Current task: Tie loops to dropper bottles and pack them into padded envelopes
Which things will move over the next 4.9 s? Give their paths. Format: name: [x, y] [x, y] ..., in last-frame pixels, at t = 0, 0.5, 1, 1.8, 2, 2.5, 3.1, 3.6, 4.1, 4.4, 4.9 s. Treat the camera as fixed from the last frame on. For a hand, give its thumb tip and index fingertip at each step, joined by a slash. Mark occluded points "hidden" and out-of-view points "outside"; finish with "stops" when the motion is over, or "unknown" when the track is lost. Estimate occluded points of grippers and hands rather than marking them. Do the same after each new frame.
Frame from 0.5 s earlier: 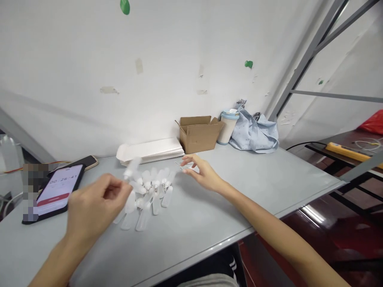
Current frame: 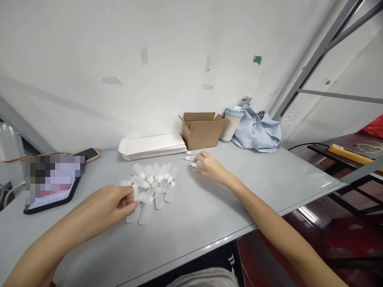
small translucent dropper bottle: [197, 165] [192, 167] [180, 180] [183, 184] [183, 185] [182, 185] [184, 186] [182, 187] [184, 190] [183, 192] [182, 196]
left hand: [136, 201]/[119, 211] [129, 178]/[126, 183] [162, 187]/[161, 184] [162, 191]/[164, 188] [167, 196]/[167, 191] [167, 193]/[166, 194] [170, 190]/[166, 205] [167, 185]/[170, 198] [171, 189]/[171, 204] [172, 192]/[172, 207] [170, 199]/[172, 213]
right hand: [196, 170]/[194, 164] [195, 171]/[191, 168] [185, 181]/[183, 179] [187, 184]/[184, 179] [186, 185]/[184, 180] [186, 182]/[183, 177] [188, 184]/[183, 177] [185, 186]/[180, 177] [184, 185]/[179, 181] [184, 186]/[179, 183] [176, 180]/[177, 192]

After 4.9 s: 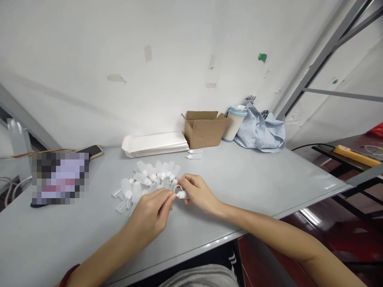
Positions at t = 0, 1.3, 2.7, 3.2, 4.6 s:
small translucent dropper bottle: [184, 195] [182, 187] hidden hidden hidden
small translucent dropper bottle: [194, 156] [194, 156] [194, 159] [189, 157] [179, 173]
left hand: [172, 197]/[173, 210] [170, 190]/[169, 196] [134, 166]/[130, 172] [142, 168]/[142, 171] [163, 177]/[162, 191]
right hand: [178, 178]/[179, 191] [177, 174]/[179, 182] [195, 163]/[190, 157] [191, 159]/[188, 155] [187, 164]/[183, 174]

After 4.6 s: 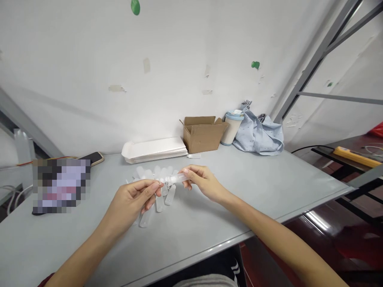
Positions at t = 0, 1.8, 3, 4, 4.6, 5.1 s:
small translucent dropper bottle: [176, 179] [100, 154] hidden hidden hidden hidden
small translucent dropper bottle: [194, 156] [194, 156] [174, 174] [171, 178] stops
left hand: [160, 183]/[160, 196] [92, 157]/[90, 166] [150, 176]/[154, 179] [155, 175]/[154, 186] stops
right hand: [184, 169]/[181, 179] [200, 157]/[202, 144] [184, 169]/[177, 171] [179, 170]/[175, 179] stops

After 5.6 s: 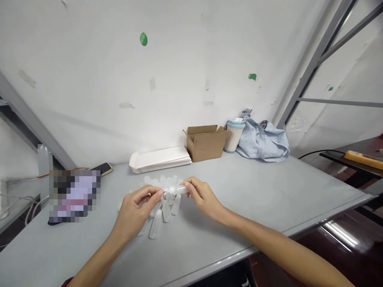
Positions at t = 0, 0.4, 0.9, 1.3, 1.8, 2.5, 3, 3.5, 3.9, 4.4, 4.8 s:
small translucent dropper bottle: [178, 190] [177, 191] [173, 191] [158, 206] [158, 206] [158, 206] [158, 206] [158, 206] [158, 206] [157, 197] [160, 177]
white padded envelope: [160, 157] [160, 157] [160, 157] [160, 157] [157, 158] [155, 163] [198, 176] [188, 185] [200, 173] [199, 176] [198, 179]
left hand: [164, 192]/[164, 199] [164, 193]/[165, 201] [158, 189]/[157, 200] [142, 182]/[142, 182] [148, 183]/[147, 181] [130, 168]/[134, 168] [171, 180]/[168, 190] [163, 182]/[156, 194] [152, 182]/[151, 184] [155, 180]/[152, 184] [148, 169]/[144, 171]
right hand: [187, 183]/[183, 192] [186, 185]/[182, 193] [182, 187]/[178, 188] [186, 184]/[184, 181] [175, 159]/[175, 160] [184, 163]/[180, 167] [178, 193]/[176, 159] [179, 195]/[169, 180] [192, 175]/[184, 165] [190, 179]/[183, 170] [188, 184]/[180, 173]

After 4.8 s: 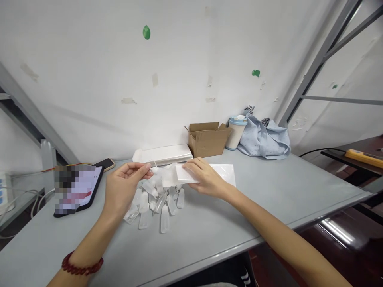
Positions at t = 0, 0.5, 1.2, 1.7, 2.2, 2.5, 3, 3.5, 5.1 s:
white padded envelope: [200, 175] [202, 173] [207, 171] [200, 177] [212, 164] [218, 157] [205, 171] [205, 172] [201, 174]
small translucent dropper bottle: hidden hidden [160, 183] [168, 177] hidden hidden hidden hidden hidden
small translucent dropper bottle: hidden hidden hidden hidden hidden [157, 190] [163, 175] [170, 174] hidden
left hand: [152, 165]/[147, 167] [161, 175]/[162, 173] [160, 175]/[158, 183] [167, 176]/[167, 177] [158, 177]/[158, 174] [155, 195]/[158, 195] [157, 171]/[157, 177] [160, 171]/[161, 178] unknown
right hand: [190, 180]/[182, 169] [190, 178]/[184, 165] [193, 173]/[188, 159] [187, 183]/[179, 171] [198, 164]/[195, 151] [205, 156]/[206, 143] [192, 175]/[187, 162] stops

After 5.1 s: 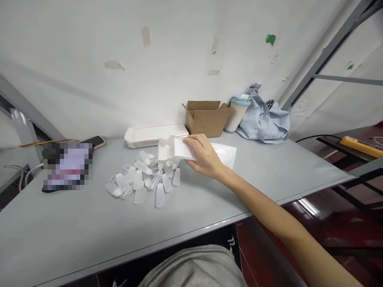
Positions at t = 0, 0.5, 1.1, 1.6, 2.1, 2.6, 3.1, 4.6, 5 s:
white padded envelope: [199, 152] [197, 151] [201, 144] [204, 151] [203, 154] [190, 158] [223, 194] [194, 166] [200, 155]
small translucent dropper bottle: [144, 167] [144, 167] hidden hidden [146, 166] [144, 154] [153, 153] hidden hidden
right hand: [189, 156]/[181, 141] [187, 157]/[180, 143] [193, 149]/[188, 134] [190, 152]/[186, 139] [188, 157]/[184, 143] [201, 162]/[191, 146] [229, 179]/[204, 174] [180, 171]/[168, 162] [188, 154]/[187, 155]

